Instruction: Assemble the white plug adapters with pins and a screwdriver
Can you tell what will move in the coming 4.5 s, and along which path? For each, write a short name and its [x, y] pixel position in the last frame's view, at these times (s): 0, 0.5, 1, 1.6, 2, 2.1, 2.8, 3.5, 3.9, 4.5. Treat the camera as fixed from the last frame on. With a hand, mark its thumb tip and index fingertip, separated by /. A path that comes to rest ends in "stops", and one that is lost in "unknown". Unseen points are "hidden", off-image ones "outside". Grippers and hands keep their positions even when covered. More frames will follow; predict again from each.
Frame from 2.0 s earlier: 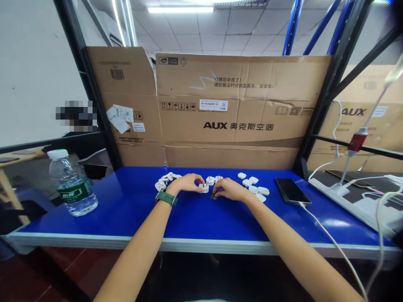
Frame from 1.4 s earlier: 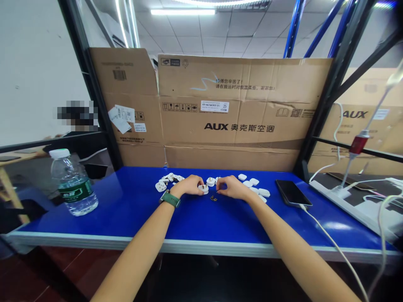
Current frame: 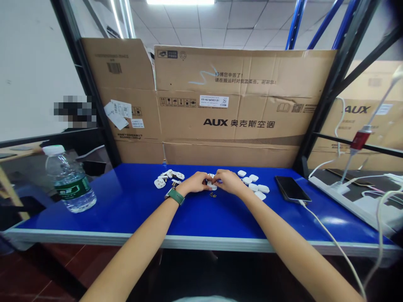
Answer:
right hand: [216, 184]/[213, 183] [215, 184]/[212, 183] [217, 180]/[212, 180] [228, 157]/[230, 167] [224, 159]/[226, 169] [224, 159]/[226, 168] [217, 163]/[216, 159] [216, 167]/[212, 159] [219, 165]/[214, 157] [215, 167]/[214, 164]

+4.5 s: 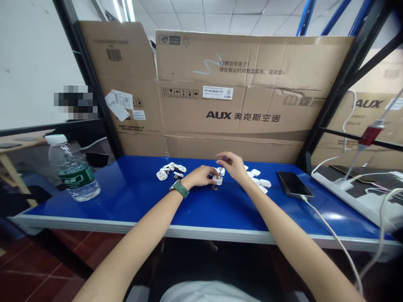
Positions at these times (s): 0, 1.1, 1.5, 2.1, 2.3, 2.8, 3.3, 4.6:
small screwdriver: [222, 165] [241, 168] hidden hidden hidden hidden hidden hidden
white plug base with pins: hidden [170, 166] [170, 166] [183, 165] [188, 165] [201, 163] [213, 171] [216, 163]
white plug cover: hidden [247, 187] [245, 187] [229, 182] [227, 175] [228, 161] [221, 171] [219, 163]
left hand: [217, 184]/[219, 178] [214, 180]/[213, 174] [215, 178]/[210, 173] [184, 171]/[184, 168] [183, 172]/[183, 170] [203, 167]/[202, 162] [219, 175]/[219, 169] [224, 165]/[220, 162]
right hand: [217, 161]/[216, 157] [234, 172]/[239, 173] [250, 195]/[243, 184] [230, 188]/[230, 181] [228, 178]/[225, 174] [230, 158]/[223, 157] [218, 163]/[225, 173] [223, 157]/[221, 164]

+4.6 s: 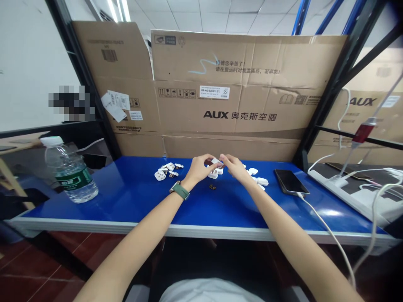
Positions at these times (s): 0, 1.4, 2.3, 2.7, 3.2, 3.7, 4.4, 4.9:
white plug base with pins: [213, 162] [200, 177] [204, 176] [209, 177] [216, 179] stops
white plug cover: [217, 162] [201, 180] [204, 179] [210, 179] [217, 182] stops
left hand: [222, 165]/[217, 162] [201, 171]/[197, 176] [203, 182]/[204, 175] [210, 180]/[209, 176] [217, 182]/[216, 178] stops
right hand: [221, 156]/[219, 163] [216, 188]/[214, 188] [221, 179]/[219, 181] [220, 174]/[222, 179] [217, 174]/[214, 175] [217, 176]/[215, 177] stops

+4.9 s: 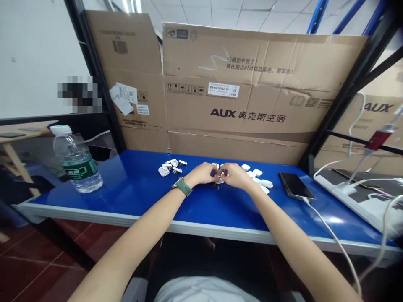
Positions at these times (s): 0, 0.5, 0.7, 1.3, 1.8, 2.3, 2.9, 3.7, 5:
white plug base with pins: [219, 179] [219, 178] [219, 178] [220, 179] [219, 178] [220, 178] [221, 179] [220, 178] [226, 173]
white plug cover: [220, 182] [219, 182] [219, 182] [220, 181] [219, 181] [220, 181] [220, 181] [220, 181] [226, 176]
left hand: [220, 181]/[218, 177] [221, 183]/[218, 178] [220, 182]/[218, 177] [221, 182]/[218, 176] [221, 182]/[217, 177] [221, 182]/[217, 177] [221, 182]/[218, 178] [221, 182]/[218, 177] [208, 159]/[203, 165]
right hand: [223, 175]/[219, 176] [223, 177]/[219, 179] [223, 176]/[218, 177] [223, 168]/[220, 168] [225, 156]/[224, 156] [221, 159]/[221, 157] [220, 159]/[220, 155] [222, 158]/[219, 154] [242, 171]/[243, 169]

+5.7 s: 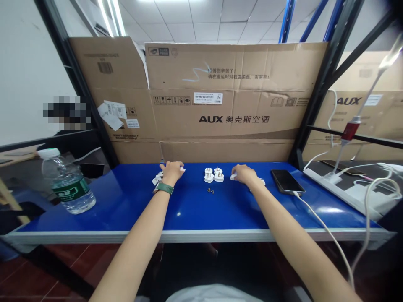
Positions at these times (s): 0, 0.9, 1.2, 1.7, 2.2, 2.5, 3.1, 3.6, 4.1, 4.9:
white plug base with pins: [182, 169] [207, 170] [207, 170] [209, 169] [209, 167] [210, 167] [208, 168] [206, 174] [197, 183] [198, 191]
white plug cover: [233, 177] [220, 169] [215, 170] [214, 168] [213, 167] [214, 167] [212, 169] [209, 177] [198, 186] [200, 195]
left hand: [182, 171]/[183, 167] [209, 174]/[210, 165] [212, 174]/[213, 166] [213, 173]/[213, 166] [213, 172]/[213, 164] [213, 172]/[214, 165] [213, 171]/[210, 167] [208, 175]/[207, 176] [201, 182]/[194, 185] [197, 200]/[203, 191]
right hand: [237, 178]/[233, 174] [220, 166]/[220, 165] [214, 170]/[214, 168] [213, 173]/[212, 166] [213, 170]/[213, 164] [212, 171]/[215, 166] [217, 173]/[209, 167] [215, 179]/[211, 171] [213, 194]/[211, 194] [216, 177]/[211, 179]

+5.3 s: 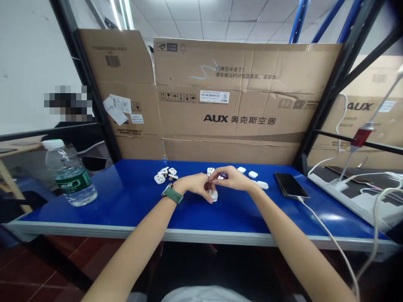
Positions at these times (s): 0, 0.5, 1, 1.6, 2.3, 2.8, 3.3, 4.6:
small screwdriver: [223, 176] [223, 181] [221, 185] [220, 187] [220, 186] [220, 187] hidden [218, 180]
right hand: [216, 182]/[211, 182] [220, 190]/[214, 189] [218, 194]/[215, 194] stops

